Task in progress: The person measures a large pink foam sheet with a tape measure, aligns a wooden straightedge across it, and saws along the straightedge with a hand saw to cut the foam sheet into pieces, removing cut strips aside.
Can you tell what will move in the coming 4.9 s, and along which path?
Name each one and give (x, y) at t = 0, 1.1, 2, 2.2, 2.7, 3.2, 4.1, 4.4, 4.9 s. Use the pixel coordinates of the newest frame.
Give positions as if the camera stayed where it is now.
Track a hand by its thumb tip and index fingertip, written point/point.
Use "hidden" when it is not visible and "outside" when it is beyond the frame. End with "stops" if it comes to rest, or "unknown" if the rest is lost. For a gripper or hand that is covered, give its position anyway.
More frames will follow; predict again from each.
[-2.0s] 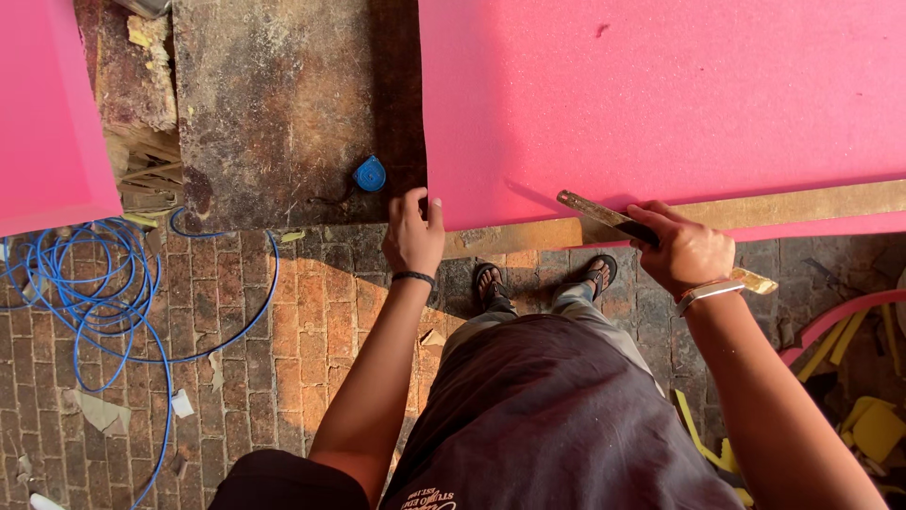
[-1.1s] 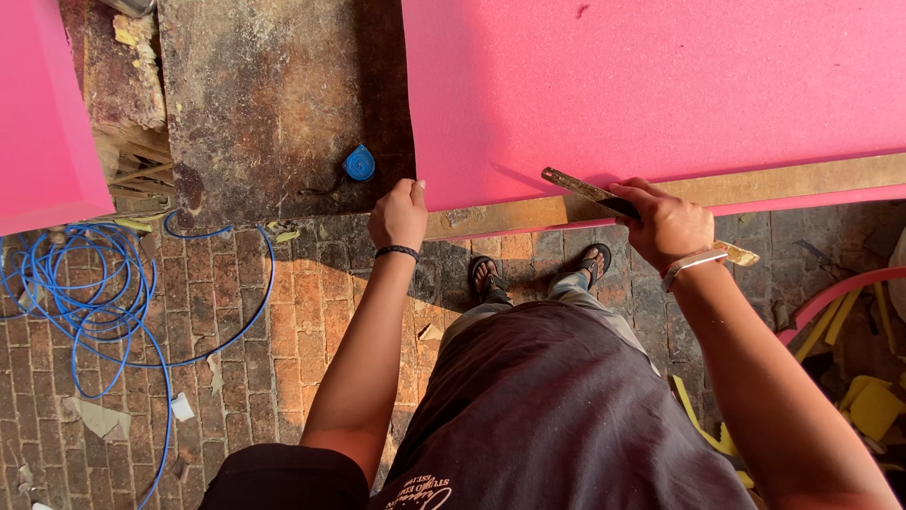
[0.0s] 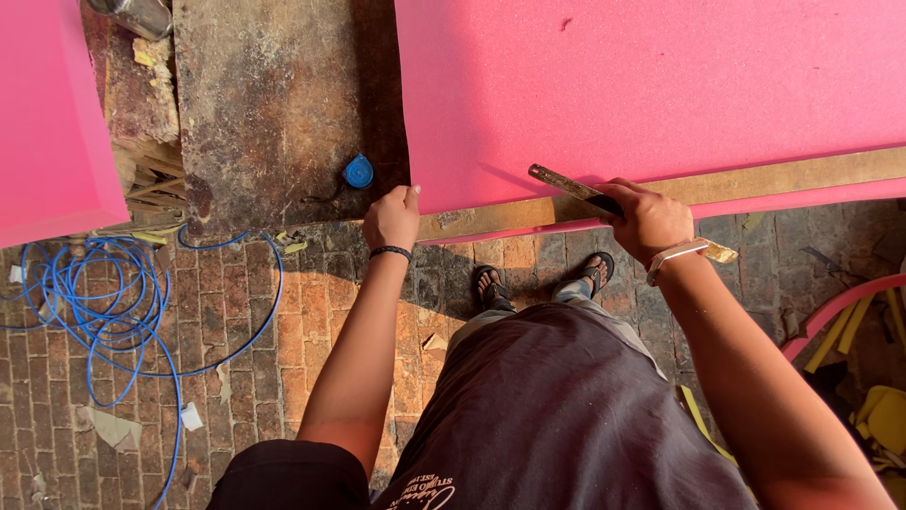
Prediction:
long wooden straightedge: (722, 186) (806, 190) (871, 195) (881, 188) (871, 188) (893, 189) (855, 188) (830, 155) (674, 166)
metal hand saw blade: (609, 204) outside outside outside outside outside outside (822, 135) (644, 167)
left hand: (416, 186)/(412, 196) (834, 210)/(831, 171) (898, 217)/(894, 164) outside outside outside (888, 180)/(867, 141) (672, 186)/(646, 162) (404, 210)/(385, 207)
right hand: (603, 211)/(601, 192) outside outside outside outside outside outside (835, 180)/(815, 158) (656, 211)/(657, 187)

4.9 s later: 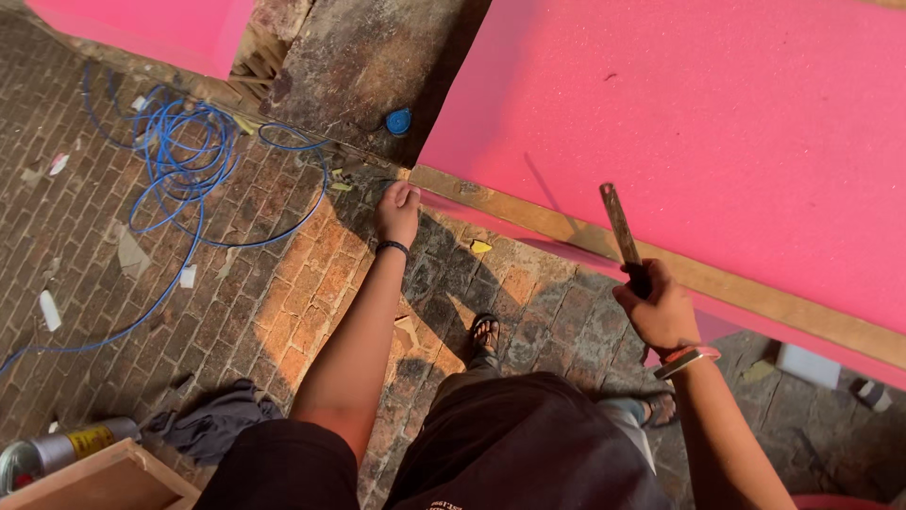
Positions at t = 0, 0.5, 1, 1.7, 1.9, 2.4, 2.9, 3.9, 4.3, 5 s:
long wooden straightedge: (665, 265) (650, 267) (653, 272) (681, 289) (724, 309) (734, 320) (691, 294) (643, 267) (671, 282) (660, 276)
metal hand saw blade: (626, 244) (579, 290) (569, 295) (542, 327) (531, 308) (546, 273) (520, 267) (460, 216) (516, 237) (561, 256)
left hand: (417, 184)/(406, 176) (439, 193)/(433, 184) (438, 195)/(438, 192) (432, 200)/(433, 195) (427, 203)/(426, 195) (426, 203)/(415, 189) (436, 187)/(424, 173) (438, 187)/(425, 161) (434, 186)/(416, 167) (498, 217)/(464, 219)
right hand: (618, 286)/(630, 268) (587, 334)/(590, 319) (574, 336)/(578, 321) (579, 356)/(573, 326) (553, 360)/(550, 335) (554, 359)/(555, 351) (571, 341)/(565, 310) (503, 238)/(474, 218) (577, 261)/(538, 240) (636, 288)/(593, 263)

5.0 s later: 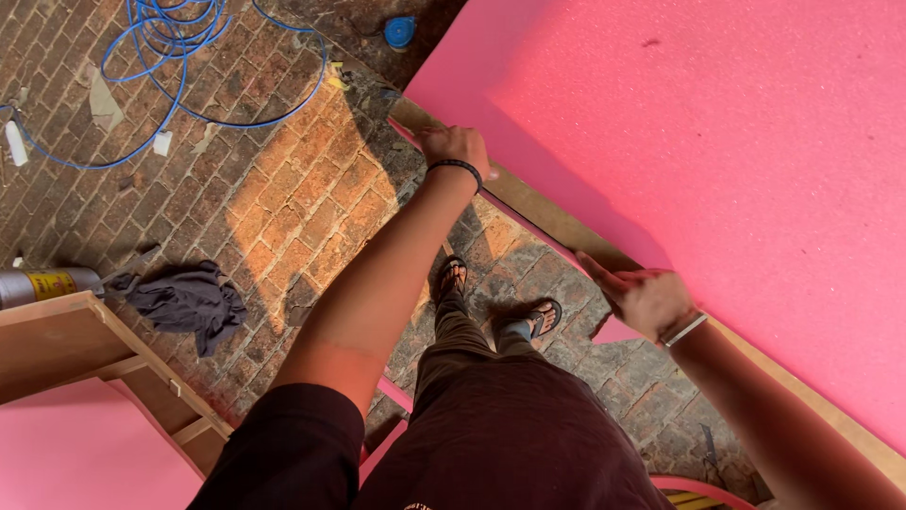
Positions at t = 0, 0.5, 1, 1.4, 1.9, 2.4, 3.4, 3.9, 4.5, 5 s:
long wooden straightedge: (637, 280) (660, 297) (689, 315) (738, 353) (812, 409) (826, 425) outside outside outside (798, 392)
metal hand saw blade: (545, 234) (592, 276) (687, 348) (730, 374) (819, 434) outside outside outside outside outside
left hand: (492, 174)/(455, 168) (588, 231)/(549, 197) (615, 216)/(603, 212) (642, 263)/(612, 236) (714, 320)/(676, 296) (732, 340)/(681, 289) (862, 422)/(839, 401) (889, 473)/(836, 426) (872, 456)/(818, 416) (745, 339)/(658, 314)
right hand: (610, 286)/(576, 250) (622, 288)/(591, 255) (698, 342)/(674, 310) (724, 368)/(696, 326) (774, 404)/(746, 368) (894, 504)/(872, 461) outside outside outside outside

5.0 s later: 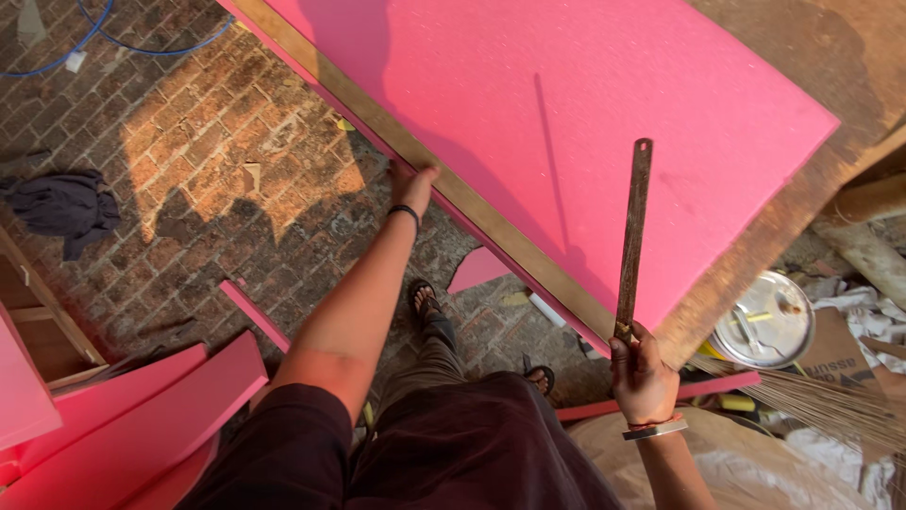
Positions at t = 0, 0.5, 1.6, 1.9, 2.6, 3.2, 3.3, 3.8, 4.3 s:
long wooden straightedge: (418, 156) (432, 92) outside outside outside outside outside outside outside
metal hand saw blade: (633, 241) (496, 91) outside outside outside outside stops
left hand: (438, 163)/(390, 153) (486, 108)/(489, 97) outside outside/(235, 6) outside/(236, 6) (220, 1)/outside outside outside (245, 23)/(252, 23)
right hand: (614, 343)/(631, 324) (517, 229)/(529, 215) (307, 12)/outside (238, 0)/outside (245, 11)/outside (370, 86)/(395, 53) (427, 142)/(478, 112) (582, 89)/(592, 88) (348, 38)/(355, 8)

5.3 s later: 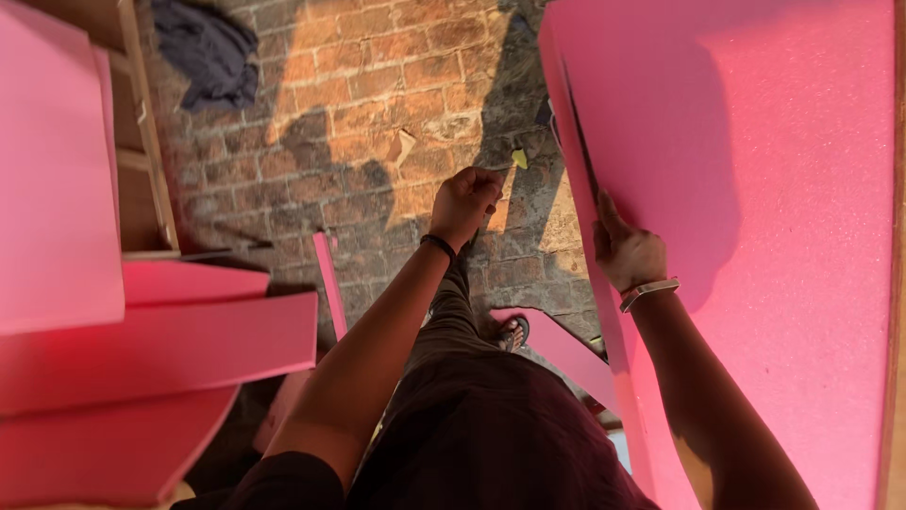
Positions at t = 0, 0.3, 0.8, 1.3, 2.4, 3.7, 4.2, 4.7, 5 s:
metal hand saw blade: (582, 142) (584, 188) (594, 273) (621, 396) outside outside outside outside outside
left hand: (494, 185)/(499, 181) (478, 248)/(483, 244) (466, 301)/(470, 295) (471, 401)/(476, 391) outside outside outside outside outside
right hand: (598, 225)/(603, 190) (605, 252)/(610, 218) (621, 317)/(624, 287) (639, 401)/(642, 372) outside/(670, 495) outside outside outside outside

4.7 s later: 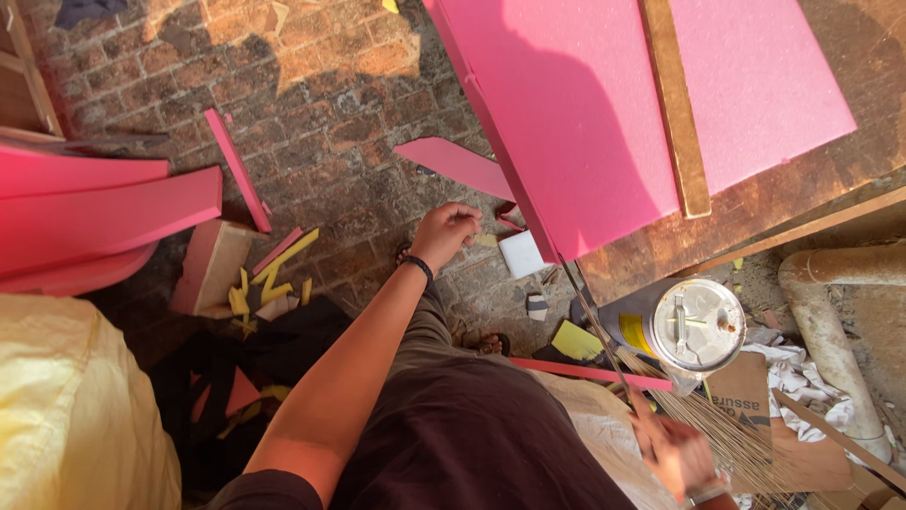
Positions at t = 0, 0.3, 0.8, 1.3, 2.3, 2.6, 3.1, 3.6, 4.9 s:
metal hand saw blade: (595, 323) (574, 201) outside outside outside outside outside outside outside
left hand: (473, 220)/(478, 215) (455, 161)/(461, 160) (310, 39)/(319, 42) outside outside outside outside outside outside
right hand: (635, 428)/(634, 384) (590, 309)/(603, 272) (454, 44)/(463, 27) outside outside outside outside outside outside

